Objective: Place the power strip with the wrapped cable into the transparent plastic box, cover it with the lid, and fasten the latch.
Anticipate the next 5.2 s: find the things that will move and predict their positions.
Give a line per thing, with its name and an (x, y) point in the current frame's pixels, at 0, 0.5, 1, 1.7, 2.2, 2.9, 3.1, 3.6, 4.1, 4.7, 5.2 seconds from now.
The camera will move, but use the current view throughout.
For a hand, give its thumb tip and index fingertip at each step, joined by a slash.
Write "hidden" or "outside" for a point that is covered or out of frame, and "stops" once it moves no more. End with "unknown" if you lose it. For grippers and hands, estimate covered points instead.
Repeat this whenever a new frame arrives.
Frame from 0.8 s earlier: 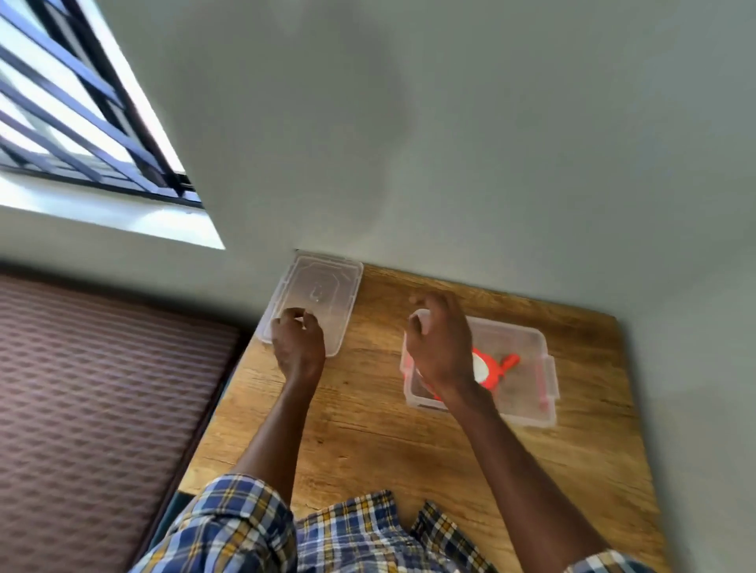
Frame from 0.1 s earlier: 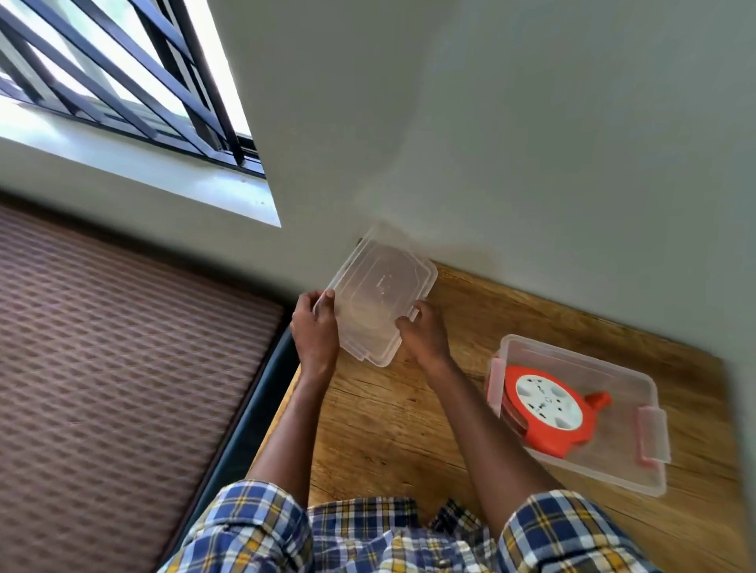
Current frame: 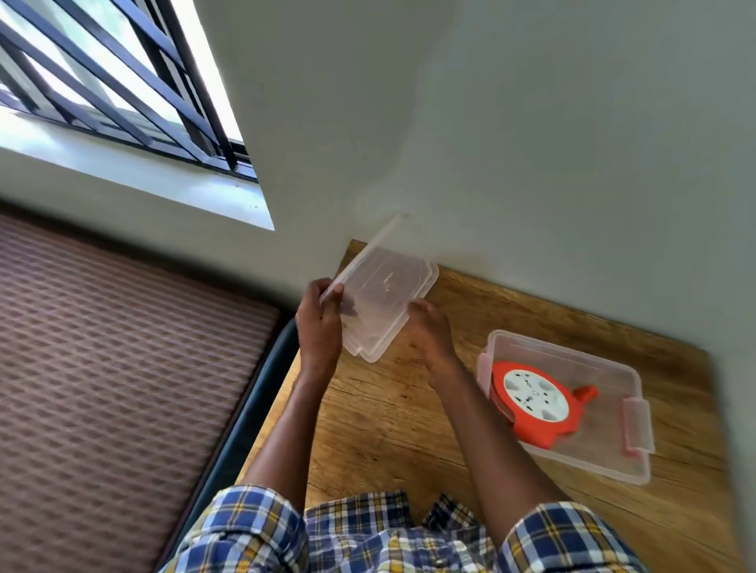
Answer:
clear plastic lid: (380, 287) (568, 346) (542, 387) (562, 402) (569, 403) (570, 406) (567, 407) (565, 407) (558, 404) (561, 395) (573, 400)
left hand: (335, 289)/(339, 292) (488, 363)/(506, 343) (452, 373)/(462, 376) (476, 378)/(479, 387) (554, 378)/(547, 338) (567, 389)/(574, 347) (649, 444)/(661, 401) (638, 425)/(652, 397) (632, 405)/(671, 396) (621, 397)/(661, 376) (478, 370)/(469, 387)
right hand: (409, 303)/(408, 303) (641, 340)/(625, 336) (612, 390)/(612, 376) (643, 416)/(656, 408) (560, 379)/(569, 343) (646, 412)/(625, 421) (654, 427)/(624, 428) (642, 454)/(648, 431) (647, 439)/(667, 445) (641, 443)/(660, 456) (486, 352)/(481, 338)

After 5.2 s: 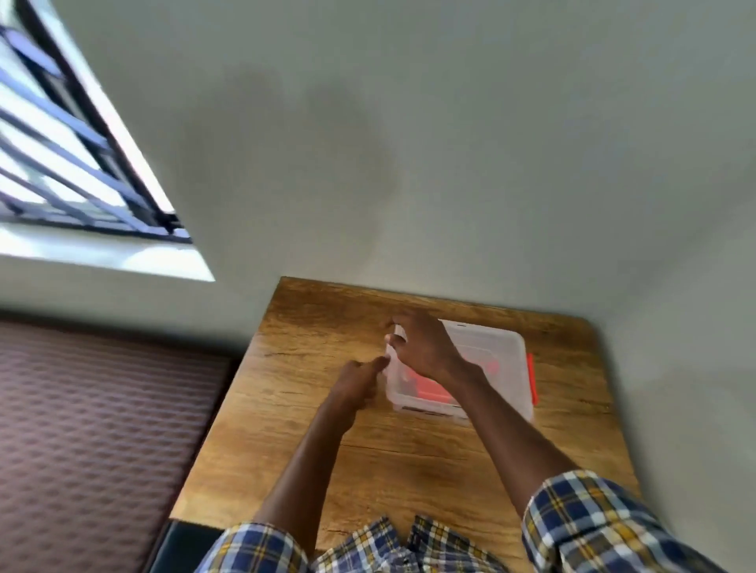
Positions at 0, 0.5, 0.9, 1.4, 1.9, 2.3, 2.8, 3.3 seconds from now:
clear plastic lid: (463, 366) (459, 369) (465, 367) (467, 368) (459, 360) (370, 332) (298, 304) (297, 304)
clear plastic box with red latches: (461, 373) (461, 373) (461, 373) (461, 373) (460, 367) (373, 338) (299, 308) (295, 309)
left hand: (385, 356)/(384, 375) (391, 365)/(394, 373) (403, 364)/(387, 366) (403, 364)/(391, 348) (402, 347)/(405, 316) (318, 341)/(298, 319) (258, 330)/(236, 327) (271, 341)/(264, 343)
right hand: (386, 337)/(382, 328) (384, 342)/(380, 340) (379, 331)/(391, 341) (414, 322)/(406, 319) (494, 358)/(531, 344) (418, 325)/(437, 317) (328, 296)/(337, 301) (324, 290)/(333, 289)

